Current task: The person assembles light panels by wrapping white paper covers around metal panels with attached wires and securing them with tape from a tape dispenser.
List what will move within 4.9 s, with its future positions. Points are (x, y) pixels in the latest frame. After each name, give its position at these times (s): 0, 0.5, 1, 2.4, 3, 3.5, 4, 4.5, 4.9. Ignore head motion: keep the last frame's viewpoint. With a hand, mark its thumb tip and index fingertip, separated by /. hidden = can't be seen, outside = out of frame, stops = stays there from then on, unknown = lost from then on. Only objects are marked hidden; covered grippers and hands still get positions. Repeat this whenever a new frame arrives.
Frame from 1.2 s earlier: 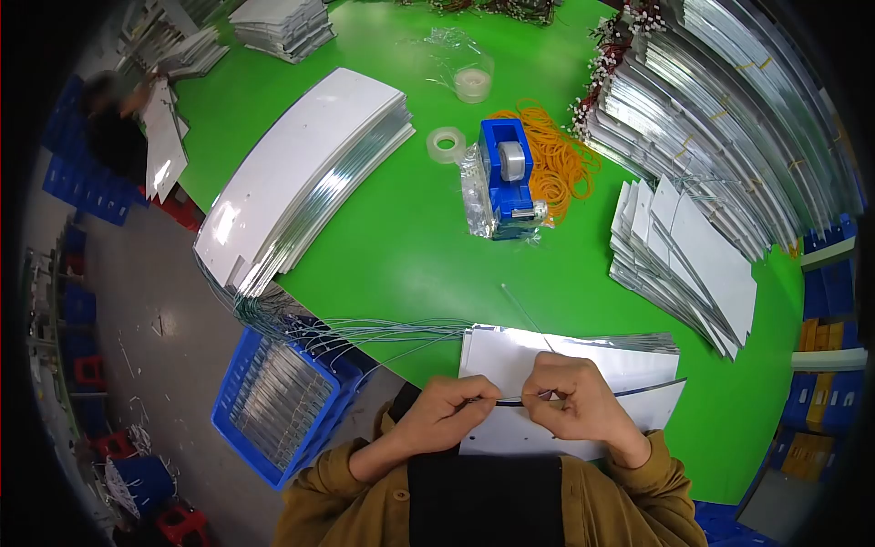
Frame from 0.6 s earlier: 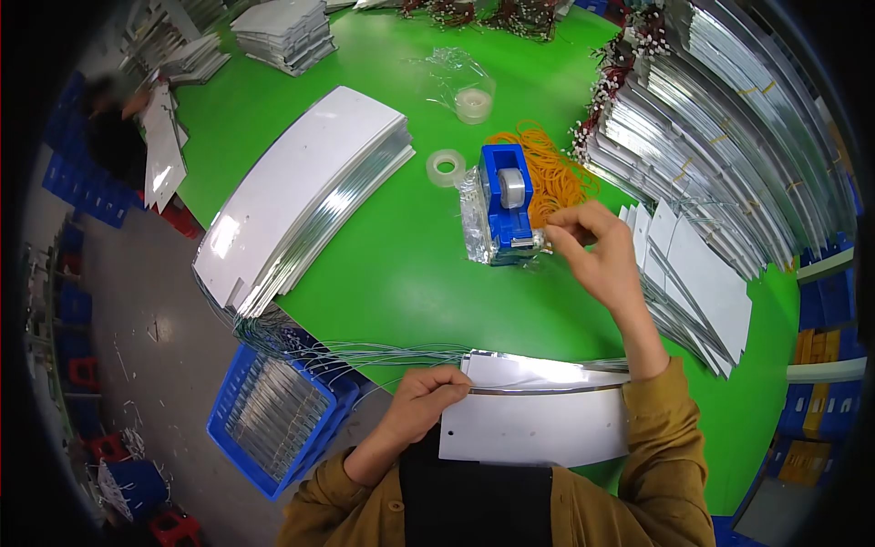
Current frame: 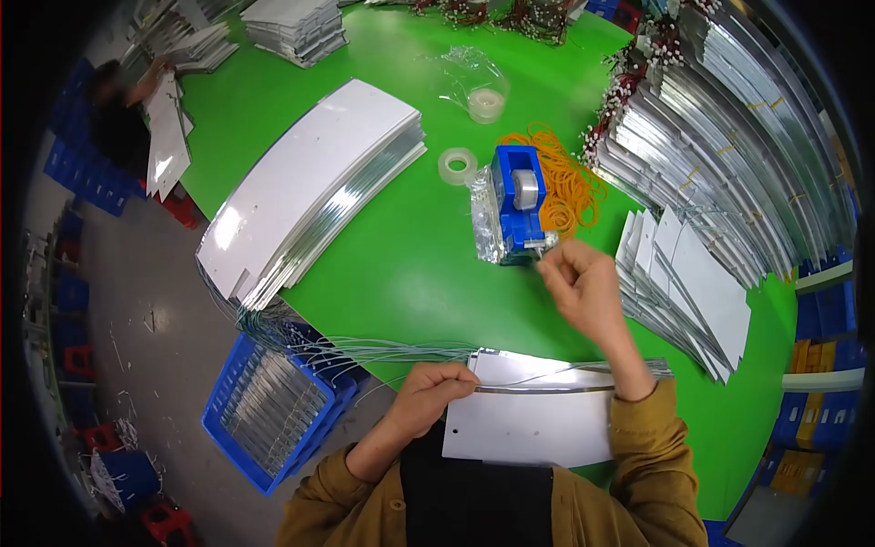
white-covered metal panel with wire: (544, 425) (556, 430) (558, 435) (571, 440) (551, 380) (546, 395) (544, 399) (540, 396) (536, 396)
small strip of tape: (537, 257) (502, 383) (488, 392) hidden hidden hidden hidden hidden hidden
left hand: (468, 382)/(478, 388) (472, 397)/(488, 400) (472, 393)/(488, 402) (480, 418)/(487, 414) (456, 390)/(470, 402) (472, 397)/(475, 406) (475, 403)/(474, 404) (469, 385)/(473, 360) (463, 390)/(470, 361)
right hand: (546, 260)/(553, 271) (533, 396)/(511, 387) (515, 411)/(493, 403) (519, 417)/(521, 414) (499, 412)/(496, 401) (503, 398)/(498, 395) (541, 363)/(533, 358) (557, 286)/(551, 278) (540, 228)/(541, 232)

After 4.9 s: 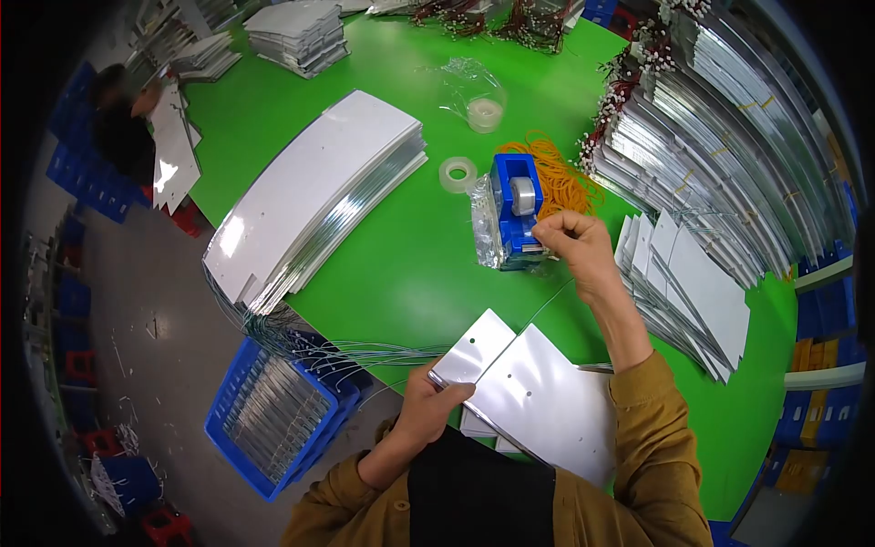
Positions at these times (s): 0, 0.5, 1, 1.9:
small strip of tape: (533, 235) (575, 273) (486, 372) hidden
right hand: (538, 233)/(539, 237) (583, 297)/(577, 289) (517, 395)/(492, 375) (505, 356)/(531, 326)

